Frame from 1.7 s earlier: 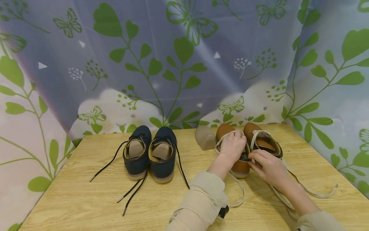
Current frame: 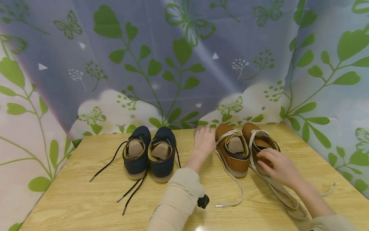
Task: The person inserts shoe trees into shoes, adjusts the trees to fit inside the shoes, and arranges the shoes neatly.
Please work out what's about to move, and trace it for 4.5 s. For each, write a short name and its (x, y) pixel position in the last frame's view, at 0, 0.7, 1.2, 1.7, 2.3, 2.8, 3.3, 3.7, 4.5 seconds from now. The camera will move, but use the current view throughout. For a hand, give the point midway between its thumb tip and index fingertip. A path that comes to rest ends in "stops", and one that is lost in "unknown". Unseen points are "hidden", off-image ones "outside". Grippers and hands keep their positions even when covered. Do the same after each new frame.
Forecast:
beige cardboard shoe tree: (203, 133) (202, 134) (200, 137) (200, 137) (198, 137) (196, 138) stops
left hand: (212, 135) (210, 138) (211, 140) (210, 142) (211, 143) (208, 142) stops
right hand: (253, 156) (268, 155) stops

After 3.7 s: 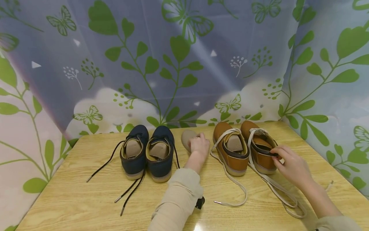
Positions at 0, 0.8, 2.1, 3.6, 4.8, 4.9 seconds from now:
beige cardboard shoe tree: (191, 139) (191, 139) (198, 135) (231, 117) (267, 126) (268, 126)
left hand: (205, 143) (206, 142) (204, 129) (230, 114) (263, 122) (264, 123)

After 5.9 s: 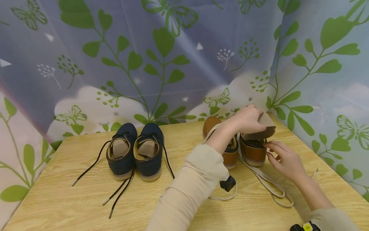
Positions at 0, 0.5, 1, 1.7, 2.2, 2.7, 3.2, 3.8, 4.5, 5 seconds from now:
beige cardboard shoe tree: (262, 126) (268, 128) (268, 127) (268, 128) (267, 129) (270, 129) (272, 131) (272, 133) (270, 129) (269, 131)
left hand: (261, 119) (268, 123) (264, 129) (261, 126) (260, 126) (261, 131) (264, 134) (264, 136) (261, 126) (261, 130)

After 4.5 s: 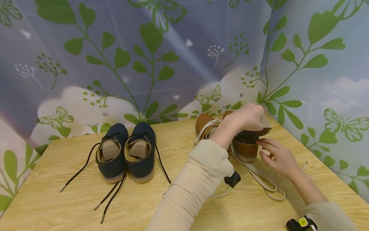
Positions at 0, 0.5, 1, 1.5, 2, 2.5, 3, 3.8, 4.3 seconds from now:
beige cardboard shoe tree: (261, 126) (260, 127) (260, 131) (260, 130) (256, 131) (256, 133) (253, 132) stops
left hand: (252, 123) (252, 127) (256, 132) (256, 132) (254, 128) (255, 131) (250, 129) stops

